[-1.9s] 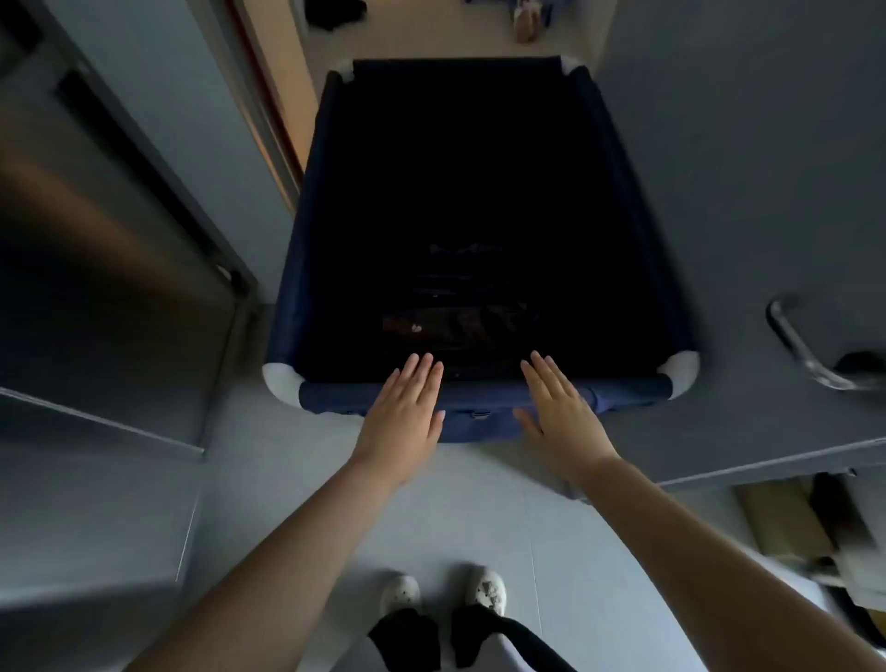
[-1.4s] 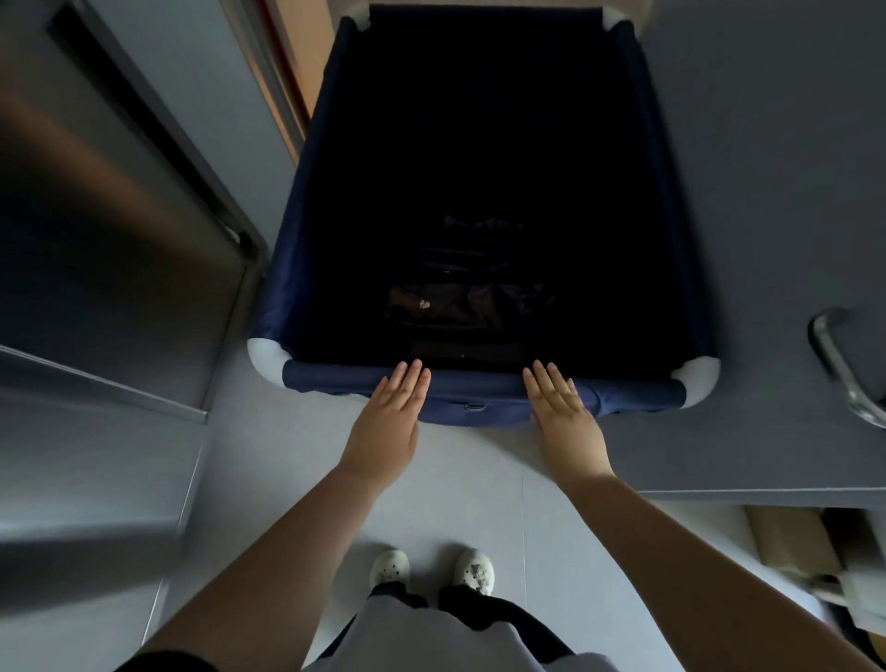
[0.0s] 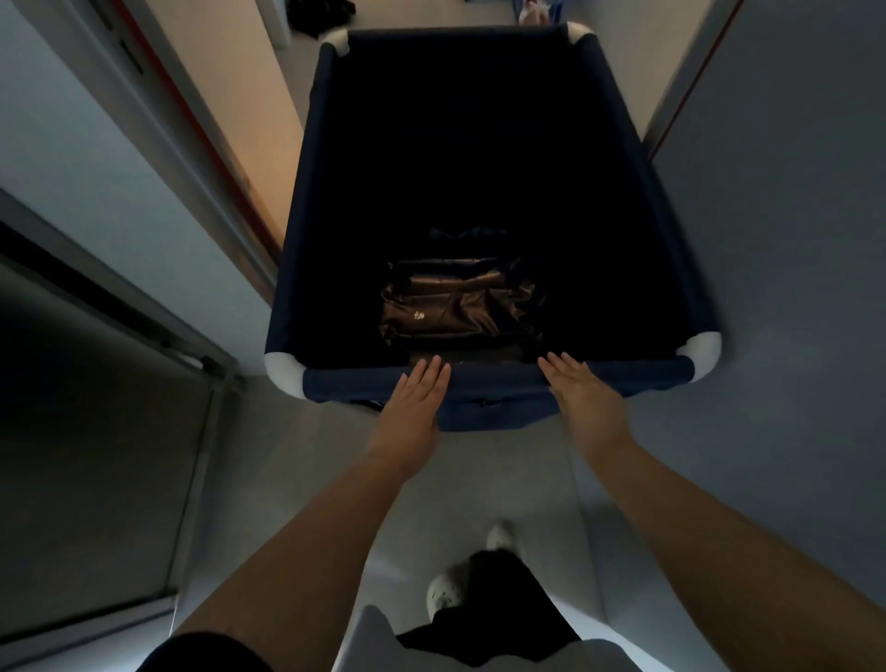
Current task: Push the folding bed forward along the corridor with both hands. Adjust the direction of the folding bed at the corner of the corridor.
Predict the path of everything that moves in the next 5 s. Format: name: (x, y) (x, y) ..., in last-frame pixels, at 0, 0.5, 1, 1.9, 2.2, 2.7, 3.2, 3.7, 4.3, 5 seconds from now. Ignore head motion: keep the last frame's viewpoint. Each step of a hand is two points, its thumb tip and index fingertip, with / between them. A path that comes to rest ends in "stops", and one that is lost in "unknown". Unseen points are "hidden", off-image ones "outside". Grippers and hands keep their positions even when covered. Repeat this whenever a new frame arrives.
navy fabric folding bed cart: (478, 212) (473, 113) (468, 47) outside outside outside outside outside outside outside
left hand: (430, 405)/(441, 356) (424, 278)/(436, 236) (428, 191)/(436, 151) (435, 71)/(434, 41) (435, 48)/(433, 25) (416, 8)/outside outside (435, 8)/outside (465, 5)/outside (406, 7)/outside
right hand: (565, 384)/(546, 341) (537, 267)/(524, 233) (521, 186)/(510, 163) (501, 68)/(494, 52) (498, 40)/(491, 24) (496, 1)/outside outside outside outside (464, 13)/(473, 7)

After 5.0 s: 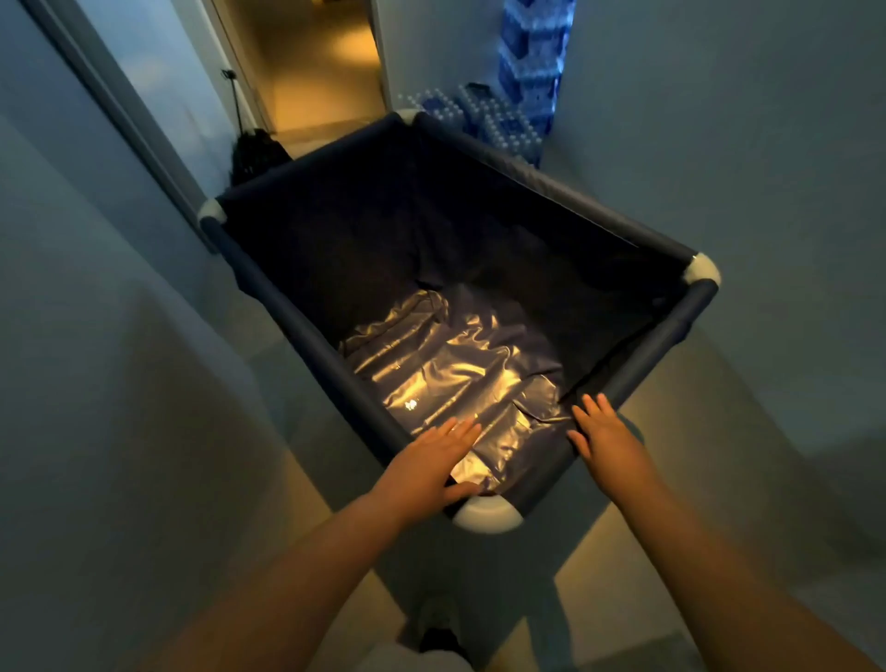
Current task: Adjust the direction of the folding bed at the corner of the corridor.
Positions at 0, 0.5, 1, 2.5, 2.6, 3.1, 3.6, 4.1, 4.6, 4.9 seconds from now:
navy fabric folding bed cart: (450, 291) (420, 291) (411, 272) (509, 292) (515, 283) (532, 229) (578, 188) (596, 132) (592, 134) (577, 149)
left hand: (480, 479)/(480, 415) (371, 421)/(401, 389) (358, 443)/(392, 414) (436, 438)/(476, 451) (433, 414)/(467, 430) (432, 289)/(459, 289) (456, 211)/(486, 209) (508, 163)/(529, 163) (486, 185)/(505, 181) (471, 222)/(494, 220)
right hand: (568, 423)/(574, 397) (406, 470)/(424, 426) (395, 480)/(392, 432) (482, 538)/(489, 489) (467, 513)/(476, 466) (428, 330)/(445, 329) (457, 250)/(474, 233) (483, 195)/(502, 178) (475, 209)/(494, 188) (473, 253)/(489, 228)

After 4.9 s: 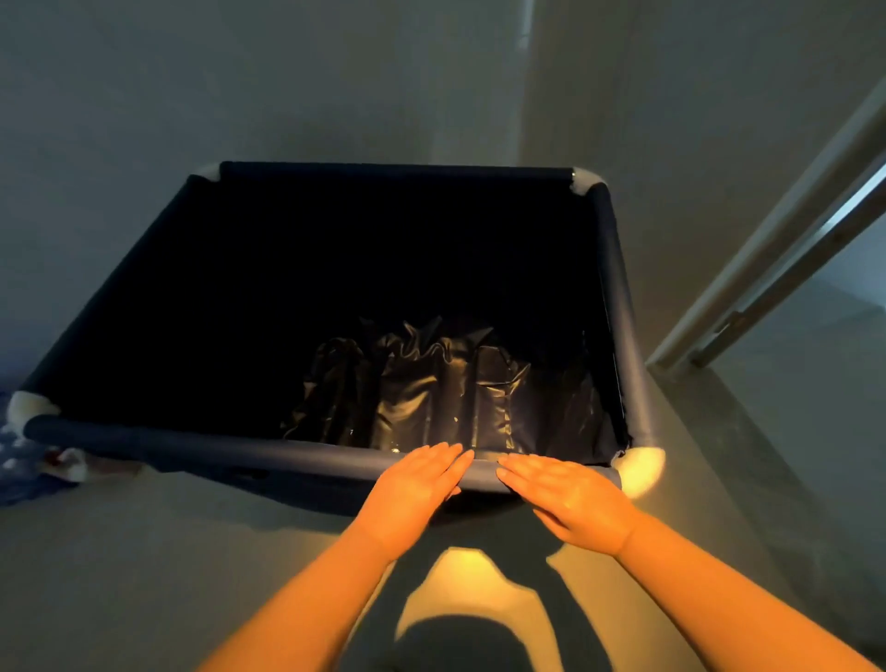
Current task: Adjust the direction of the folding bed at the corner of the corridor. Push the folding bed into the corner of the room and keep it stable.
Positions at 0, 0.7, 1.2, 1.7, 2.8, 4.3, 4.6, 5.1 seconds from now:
navy fabric folding bed cart: (377, 316) (568, 354) (675, 325) (668, 359) (442, 378) (307, 289) (371, 281) (468, 269)
left hand: (445, 508)/(463, 464) (757, 423)/(802, 380) (840, 351)/(870, 301) (842, 353)/(852, 311) (525, 545)/(565, 501) (360, 428)/(384, 370) (458, 425)/(477, 366) (610, 373)/(625, 332)
right hand: (535, 503)/(500, 470) (819, 387)/(780, 365) (865, 296)/(835, 281) (860, 316)/(840, 297) (636, 504)/(603, 488) (430, 413)/(418, 389) (523, 378)/(507, 357) (671, 311)/(644, 307)

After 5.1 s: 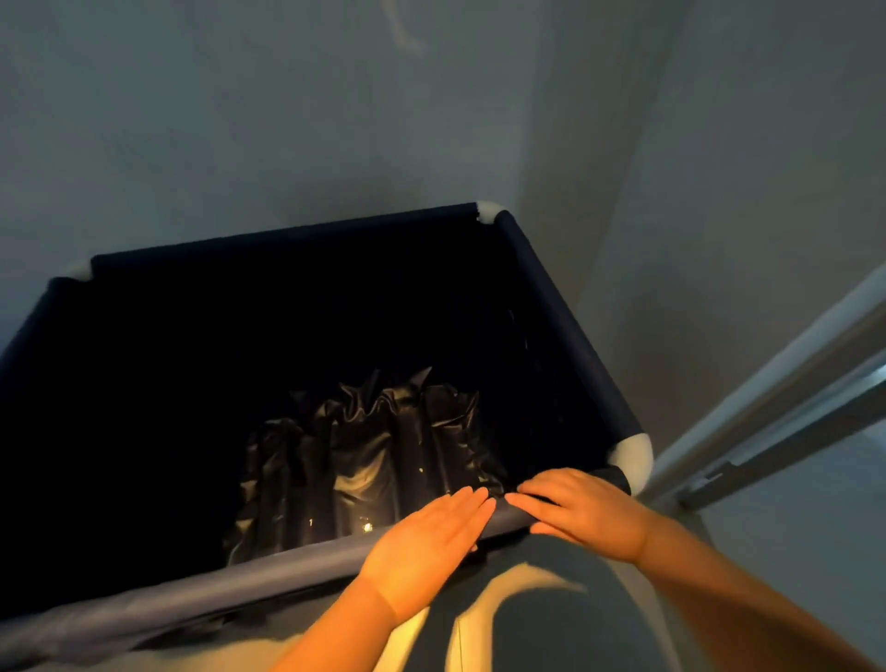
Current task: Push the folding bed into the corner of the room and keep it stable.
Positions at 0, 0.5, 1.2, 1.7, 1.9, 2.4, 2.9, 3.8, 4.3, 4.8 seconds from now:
navy fabric folding bed cart: (291, 402) (458, 366) (516, 313) (457, 288) (433, 284) (440, 289) (506, 282) (533, 245) stops
left hand: (448, 573)/(481, 520) (636, 483)/(670, 433) (624, 456)/(664, 418) (529, 446)/(568, 411) (534, 416)/(570, 388) (542, 436)/(576, 410) (599, 441)/(637, 398) (614, 350)/(653, 317) (606, 358)/(645, 320) (563, 346)/(578, 314)
right hand: (529, 517)/(511, 492) (701, 467)/(685, 429) (709, 446)/(700, 409) (604, 406)/(603, 409) (602, 388)/(595, 404) (611, 419)/(607, 403) (689, 381)/(676, 379) (682, 339)/(673, 316) (680, 345)/(672, 320) (647, 356)/(662, 317)

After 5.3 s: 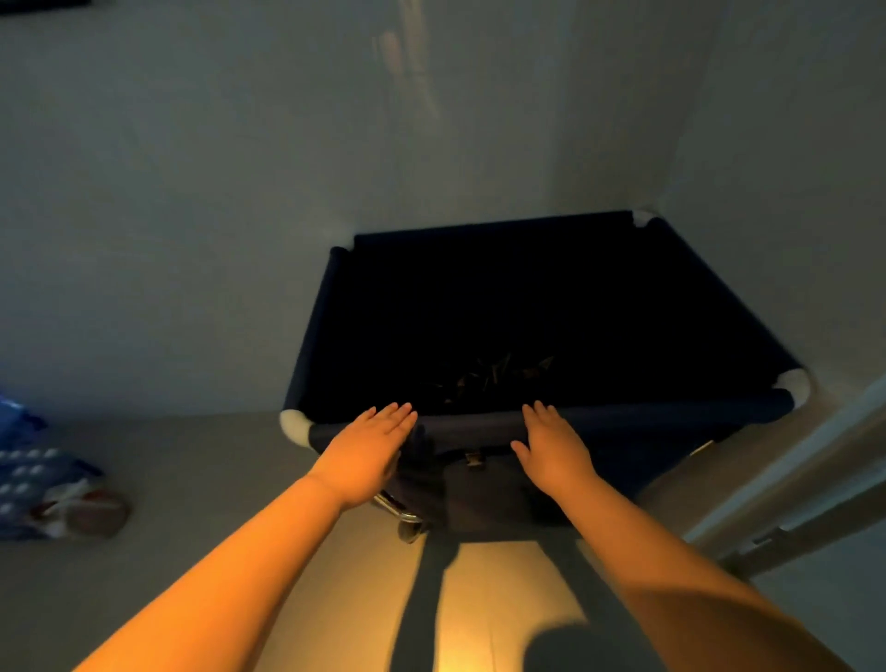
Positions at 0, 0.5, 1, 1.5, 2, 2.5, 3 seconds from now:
navy fabric folding bed cart: (526, 333) (472, 326) (470, 328) (499, 327) stops
left hand: (401, 442)/(418, 402) (324, 430)/(337, 392) (325, 445)/(339, 408) (338, 454)/(342, 415) (330, 449)/(344, 412) (324, 455)/(338, 413) (343, 447)/(339, 413)
right hand: (512, 432)/(526, 392) (429, 430)/(443, 401) (443, 440)/(453, 404) (497, 437)/(488, 402) (508, 433)/(488, 398) (494, 424)/(486, 400) (479, 421)/(482, 402)

